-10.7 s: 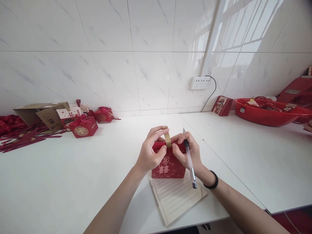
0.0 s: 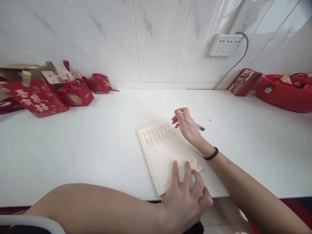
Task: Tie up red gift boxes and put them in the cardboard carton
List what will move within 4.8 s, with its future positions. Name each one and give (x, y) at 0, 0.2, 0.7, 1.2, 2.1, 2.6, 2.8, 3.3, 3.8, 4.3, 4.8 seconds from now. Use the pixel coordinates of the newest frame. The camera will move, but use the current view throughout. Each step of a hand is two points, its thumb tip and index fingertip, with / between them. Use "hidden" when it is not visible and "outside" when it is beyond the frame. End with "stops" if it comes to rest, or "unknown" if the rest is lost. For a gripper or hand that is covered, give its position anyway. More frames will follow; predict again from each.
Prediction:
red patterned gift box with gold loop handle: (37, 98) (37, 98) (37, 98) (37, 98) (37, 98) (37, 98) (37, 98) (45, 103) (25, 91) (152, 112) (154, 118)
clear pen with black grip: (193, 124) (191, 133) (186, 130) (186, 130) (194, 119) (192, 116) (193, 115) (193, 117) (196, 115) (182, 126) (179, 126)
left hand: (203, 199)/(202, 187) (200, 193)/(202, 187) (204, 195)/(204, 186) (203, 199)/(207, 187) (202, 183)/(196, 175) unknown
right hand: (176, 111)/(174, 115) (166, 126)/(170, 133) (164, 134)/(172, 139) (165, 135)/(172, 140) (176, 118)/(185, 125) (172, 113)/(177, 122) (174, 112)/(173, 118) (177, 109)/(173, 119) (182, 105)/(179, 113) (165, 132)/(171, 137) (164, 134)/(170, 137)

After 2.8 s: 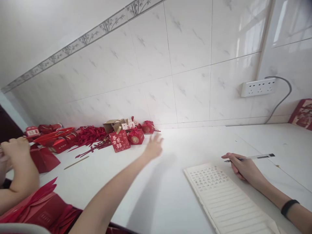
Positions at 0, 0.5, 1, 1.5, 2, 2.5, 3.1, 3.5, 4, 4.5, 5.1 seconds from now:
red patterned gift box with gold loop handle: (120, 141) (121, 141) (120, 135) (197, 150) (201, 156) (203, 163) (205, 166) stops
clear pen with black grip: (250, 157) (250, 159) (254, 157) (239, 169) (236, 168) (271, 167) (227, 159) (231, 170) (226, 167) (231, 167) (240, 164)
left hand: (160, 148)/(162, 139) (117, 139)/(113, 130) (121, 127)/(116, 131) (191, 137)/(189, 141) (196, 141)/(199, 140) (200, 145)/(201, 146) (202, 144)/(204, 147) (202, 144)/(201, 143) (202, 146)/(209, 143) (201, 148)/(209, 143) (202, 149)/(209, 145)
right hand: (224, 153)/(224, 158) (226, 149)/(224, 160) (232, 146)/(230, 154) (220, 174)/(229, 180) (219, 176)/(227, 180) (228, 139)/(223, 147) (206, 140)/(210, 143) (211, 149)/(213, 142) (211, 151)/(213, 147) (211, 149)/(214, 148) (211, 148)/(217, 149)

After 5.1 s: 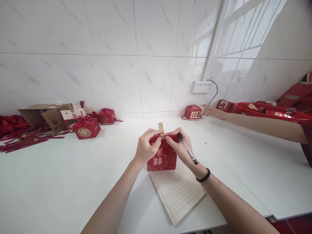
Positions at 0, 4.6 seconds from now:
clear pen with black grip: (187, 147) (171, 157)
right hand: (167, 136)/(172, 136) (161, 158)/(162, 160)

